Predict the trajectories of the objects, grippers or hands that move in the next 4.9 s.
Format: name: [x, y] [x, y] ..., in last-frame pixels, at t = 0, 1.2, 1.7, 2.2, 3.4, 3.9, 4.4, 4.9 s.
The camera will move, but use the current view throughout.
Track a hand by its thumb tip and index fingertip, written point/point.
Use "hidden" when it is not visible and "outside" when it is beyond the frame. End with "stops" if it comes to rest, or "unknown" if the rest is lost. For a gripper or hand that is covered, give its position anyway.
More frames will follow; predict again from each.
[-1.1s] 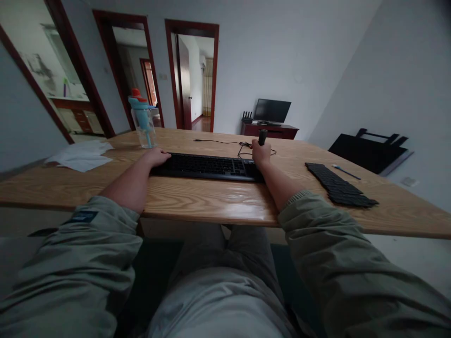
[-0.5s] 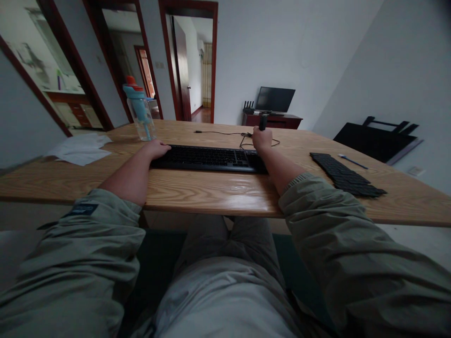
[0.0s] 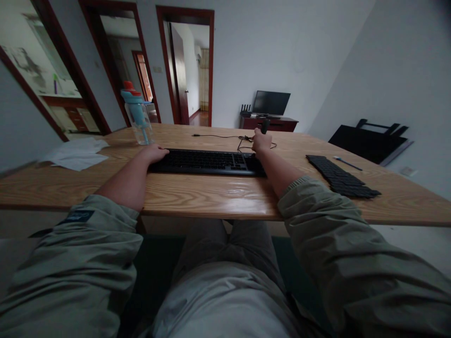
black keycap puller: [264, 128] [269, 134] [241, 158] [302, 142] [385, 184] [385, 183] [384, 181] [326, 100]
right hand: [255, 128]/[252, 135] [261, 122]/[256, 135] [242, 165]/[241, 163] [293, 159]/[292, 154] [375, 195]/[381, 193] unknown

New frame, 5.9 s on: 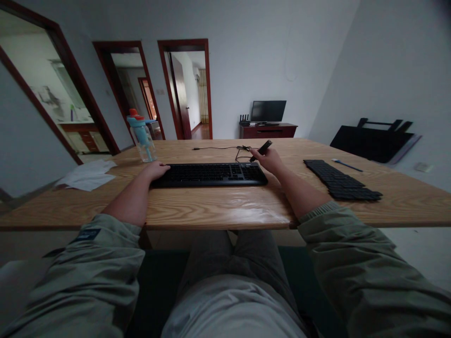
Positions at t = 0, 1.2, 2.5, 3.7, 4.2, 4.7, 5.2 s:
right hand: [251, 150]/[255, 158] [257, 142]/[257, 151] [250, 155]/[253, 156] [253, 154]/[253, 154] [252, 153]/[252, 160] [253, 158]/[254, 162] [252, 159]/[255, 162]

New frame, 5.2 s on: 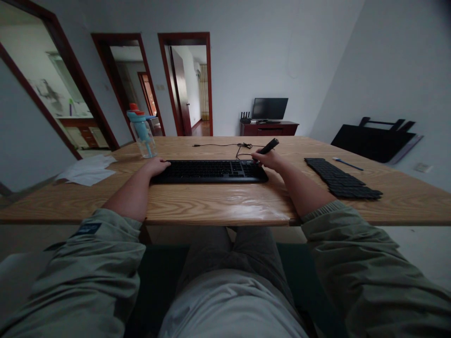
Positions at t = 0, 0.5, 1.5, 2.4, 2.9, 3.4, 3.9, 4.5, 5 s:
black keycap puller: [267, 148] [262, 145] [267, 150] [257, 142] [264, 148] [268, 148] [262, 143] [264, 147] [258, 145]
left hand: [170, 164]/[169, 167] [170, 164]/[168, 168] [170, 164]/[168, 167] [170, 164]/[168, 167] [170, 164]/[168, 167] [170, 164]/[168, 167] [170, 164]/[168, 167] [170, 164]/[168, 167] [169, 160]/[166, 157]
right hand: [253, 156]/[256, 160] [249, 154]/[254, 157] [250, 159]/[254, 161] [247, 157]/[248, 158] [251, 158]/[250, 158] [251, 157]/[251, 156] [249, 155]/[247, 154] [250, 159]/[248, 158] [248, 159]/[251, 161]

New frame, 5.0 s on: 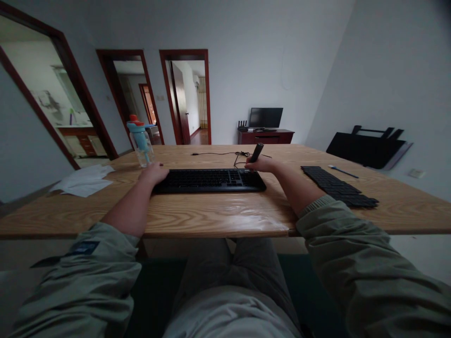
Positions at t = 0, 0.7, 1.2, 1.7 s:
left hand: [168, 169]/[165, 166] [248, 174]/[244, 174] [248, 174]/[242, 174] [205, 154]/[205, 155]
right hand: [246, 167]/[249, 169] [242, 169]/[248, 169] [246, 146]/[244, 152] [246, 152]/[243, 156]

